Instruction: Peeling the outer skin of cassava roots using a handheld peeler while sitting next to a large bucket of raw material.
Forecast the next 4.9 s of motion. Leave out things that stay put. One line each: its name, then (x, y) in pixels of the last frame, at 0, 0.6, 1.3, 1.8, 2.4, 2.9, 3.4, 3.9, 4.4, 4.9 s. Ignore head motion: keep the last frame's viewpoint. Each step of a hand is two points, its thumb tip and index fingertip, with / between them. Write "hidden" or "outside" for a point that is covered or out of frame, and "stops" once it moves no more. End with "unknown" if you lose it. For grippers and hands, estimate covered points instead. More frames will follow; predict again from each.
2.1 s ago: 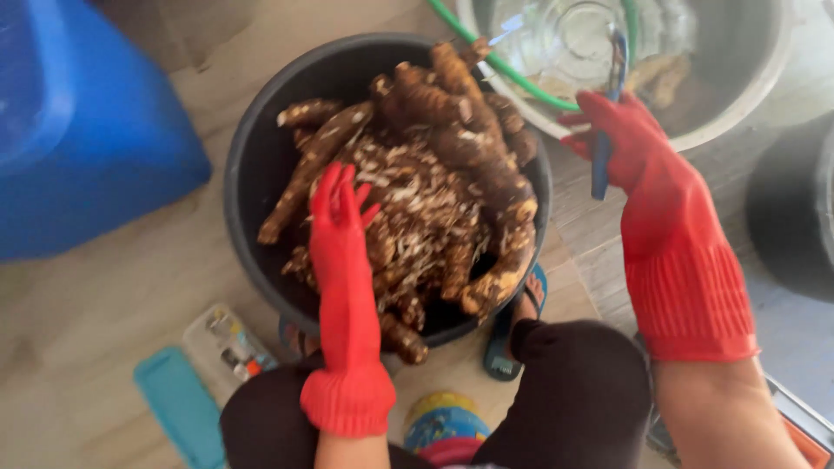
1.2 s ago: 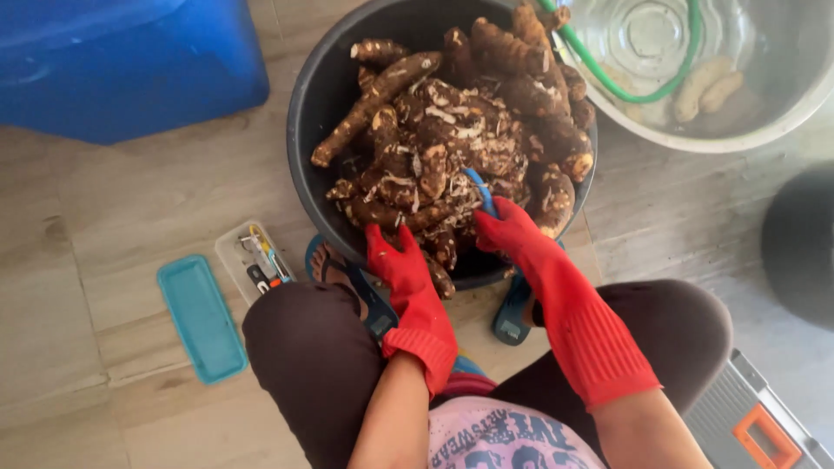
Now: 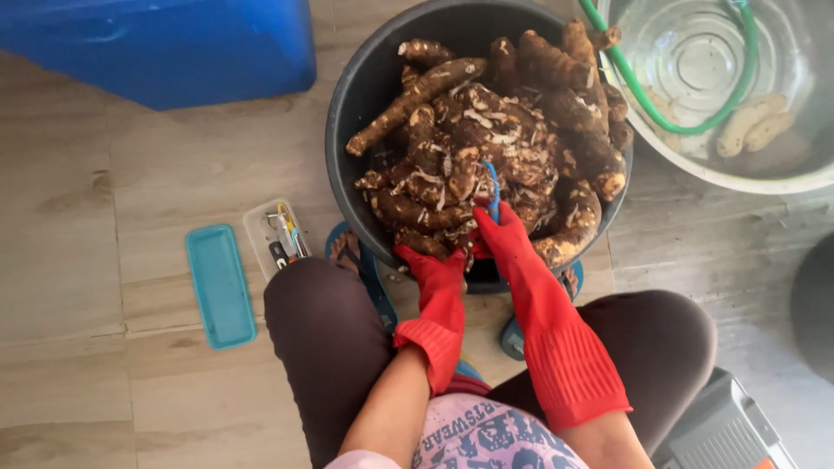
blue handheld peeler: (494, 195) (539, 141) (534, 84) (497, 118) (518, 100) (490, 120) (475, 132) (525, 103) (503, 115) (522, 103)
short thick cassava root: (425, 245) (457, 180) (489, 120) (481, 126) (482, 135) (464, 142) (470, 137) (488, 138) (485, 135) (507, 116)
left hand: (462, 248)/(399, 239) (454, 127)/(470, 137) (472, 90)/(511, 119) (473, 89)/(492, 114) (458, 128)/(459, 126) (449, 99)/(443, 123) (462, 107)/(446, 117) (461, 134)/(456, 124) (486, 146)/(472, 105) (519, 159)/(483, 98)
right hand: (473, 208)/(477, 205) (507, 156)/(509, 149) (523, 133)/(529, 130) (479, 152)/(484, 154) (506, 138)/(516, 139) (483, 144)/(491, 155) (485, 156)/(490, 154) (518, 144)/(520, 139) (515, 146)/(505, 154) (516, 145)/(518, 138)

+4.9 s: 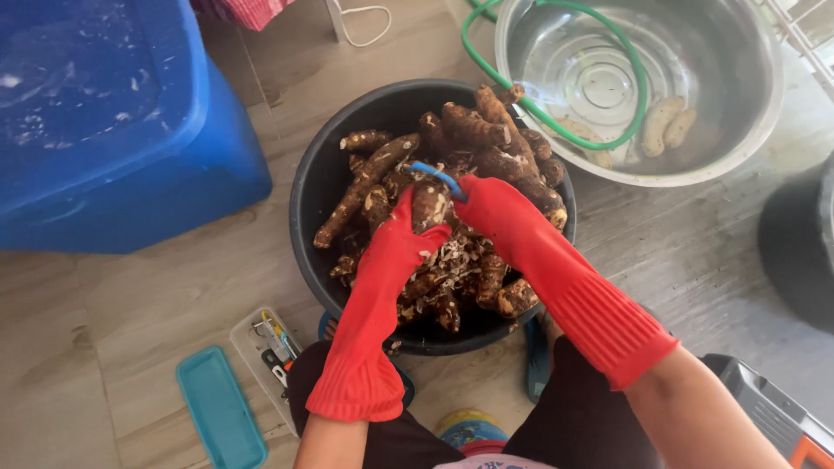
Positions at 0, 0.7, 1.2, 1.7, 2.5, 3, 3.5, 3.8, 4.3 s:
blue handheld peeler: (446, 181) (422, 220) (449, 183) (449, 202) (434, 216) (442, 198) (428, 231) (430, 230) (436, 205)
short thick cassava root: (430, 206) (419, 212) (436, 213) (436, 225) (433, 218) (431, 222) (423, 210) (426, 216) (430, 211)
left hand: (455, 235)/(410, 188) (440, 241)/(407, 203) (445, 243)/(411, 206) (425, 262)/(415, 223) (443, 246)/(413, 244) (456, 245)/(430, 221) (432, 233)/(417, 221) (443, 258)/(420, 232) (437, 247)/(414, 221)
right hand: (452, 218)/(453, 209) (434, 239)/(438, 237) (455, 225)/(456, 218) (461, 232)/(460, 228) (455, 223)/(455, 231) (453, 230)/(455, 227) (449, 250)/(448, 244) (447, 251)/(445, 249) (449, 234)/(453, 234)

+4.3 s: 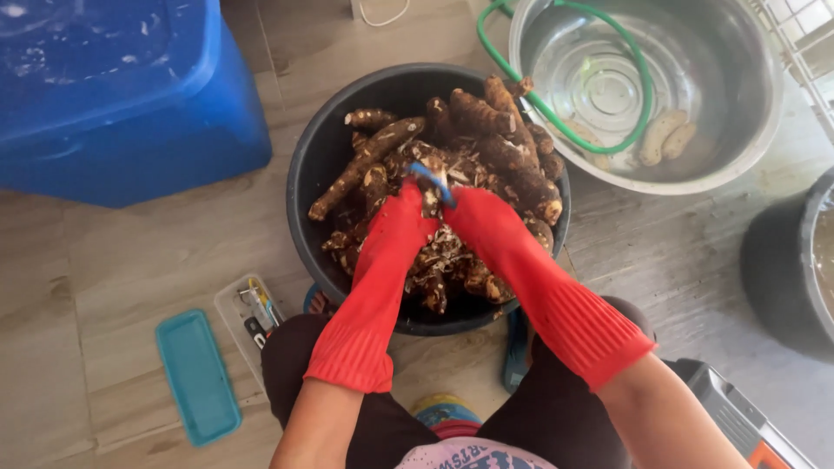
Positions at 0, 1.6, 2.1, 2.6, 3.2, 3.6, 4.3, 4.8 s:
blue handheld peeler: (437, 184) (423, 201) (418, 208) (433, 178) (430, 185) (410, 219) (424, 195) (459, 157)
short thick cassava root: (430, 190) (411, 193) (409, 193) (422, 186) (412, 189) (396, 190) (409, 183) (430, 186)
left hand: (433, 226)/(412, 200) (387, 162)/(393, 179) (383, 173)/(400, 191) (404, 187)/(397, 175) (389, 163)/(420, 180) (370, 172)/(407, 184) (386, 171)/(425, 177) (402, 163)/(446, 178)
right hand: (446, 213)/(450, 214) (427, 217)/(435, 205) (444, 216)/(434, 197) (431, 214)/(430, 205) (432, 212)/(441, 219) (422, 242)/(428, 235) (430, 215)/(439, 208) (454, 187)/(463, 188)

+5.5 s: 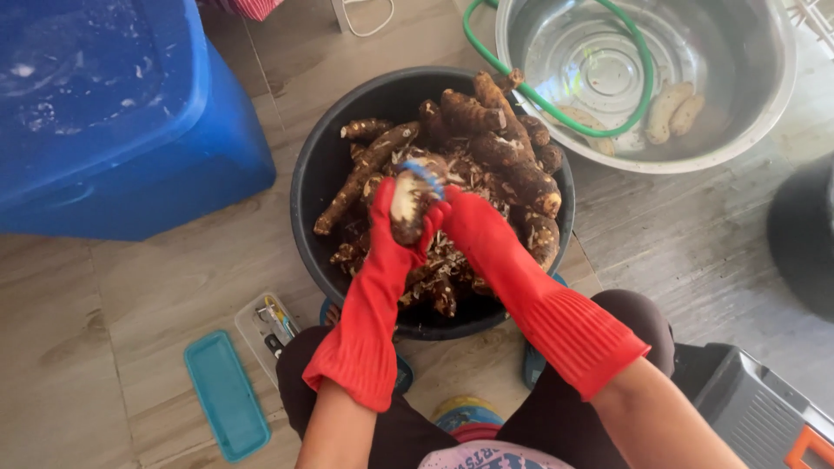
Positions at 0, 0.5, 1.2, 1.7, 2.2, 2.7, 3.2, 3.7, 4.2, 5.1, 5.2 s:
blue handheld peeler: (429, 180) (442, 166) (459, 133) (442, 178) (443, 200) (448, 195) (433, 212) (432, 209) (460, 178) (436, 211) (435, 215)
short thick cassava root: (410, 202) (423, 205) (435, 217) (446, 215) (426, 212) (442, 215) (434, 211) (432, 219) (442, 209) (426, 205) (426, 205)
left hand: (385, 181)/(437, 199) (405, 183)/(457, 208) (467, 220)/(458, 202) (482, 223)/(453, 205) (442, 225)/(417, 210) (430, 209)/(409, 205) (438, 213)/(418, 209) (425, 223)/(419, 221) (441, 224)/(425, 204) (439, 208)/(420, 195) (439, 212)/(418, 197)
right hand: (434, 204)/(439, 208) (454, 200)/(457, 202) (443, 169)/(454, 168) (450, 214)/(459, 214) (451, 221)/(457, 218) (456, 220)/(466, 213) (454, 217)/(457, 212) (449, 233)/(452, 227) (465, 203)/(471, 210) (447, 228)/(453, 220) (445, 232)/(453, 227)

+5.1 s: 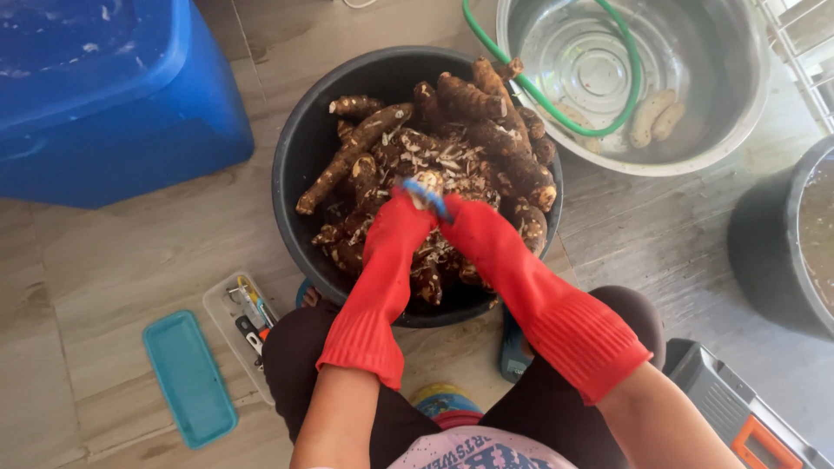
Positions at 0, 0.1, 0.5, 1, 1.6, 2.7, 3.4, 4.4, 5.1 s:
blue handheld peeler: (433, 199) (431, 204) (437, 188) (421, 215) (454, 175) (447, 189) (446, 215) (451, 258) (423, 283)
short thick cassava root: (424, 193) (423, 192) (424, 200) (415, 201) (429, 200) (429, 208) (428, 225) (415, 254) (398, 295)
left hand: (438, 197)/(416, 182) (437, 200)/(414, 184) (441, 224)/(404, 198) (432, 220)/(408, 206) (458, 227)/(429, 190) (448, 230)/(424, 193) (442, 244)/(421, 207) (432, 263)/(411, 236) (380, 271)/(383, 256)
right hand: (443, 218)/(448, 210) (441, 222)/(448, 217) (442, 218)/(451, 210) (432, 233)/(438, 226) (447, 217)/(456, 214) (459, 219)/(469, 212) (447, 242)/(460, 237) (428, 292)/(436, 290) (408, 302)/(413, 303)

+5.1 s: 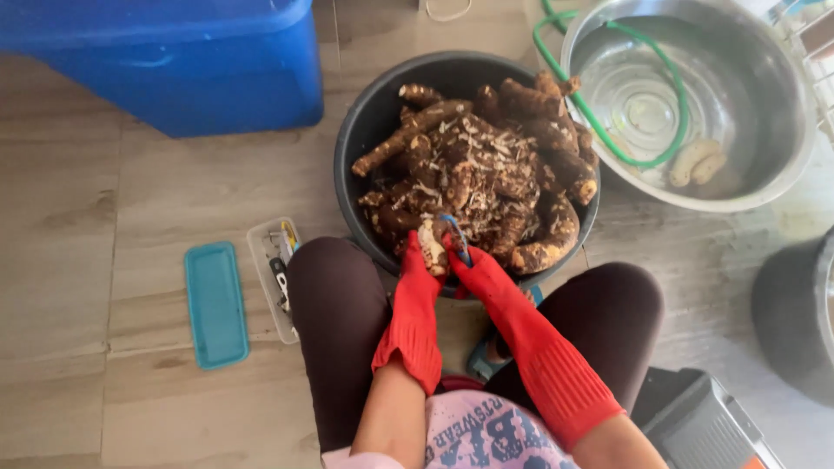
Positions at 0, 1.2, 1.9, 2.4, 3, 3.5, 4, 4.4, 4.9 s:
blue handheld peeler: (459, 238) (473, 197) (469, 121) (487, 105) (505, 97) (497, 101) (495, 104) (503, 101) (527, 90)
short thick cassava root: (433, 245) (454, 189) (452, 128) (454, 139) (484, 122) (484, 116) (485, 113) (494, 123) (491, 129)
left hand: (423, 217)/(426, 209) (449, 156)/(479, 144) (445, 97)/(483, 93) (452, 117)/(479, 122) (467, 78)/(488, 100) (470, 79)/(483, 92) (477, 79)/(484, 81) (497, 97)/(492, 84) (506, 145)/(489, 106)
right hand: (442, 251)/(444, 258) (471, 224)/(485, 214) (473, 149)/(482, 140) (486, 139)/(495, 128) (497, 132)/(511, 121) (508, 127)/(495, 125) (495, 134)/(506, 132) (500, 143)/(516, 132) (522, 136)/(529, 126)

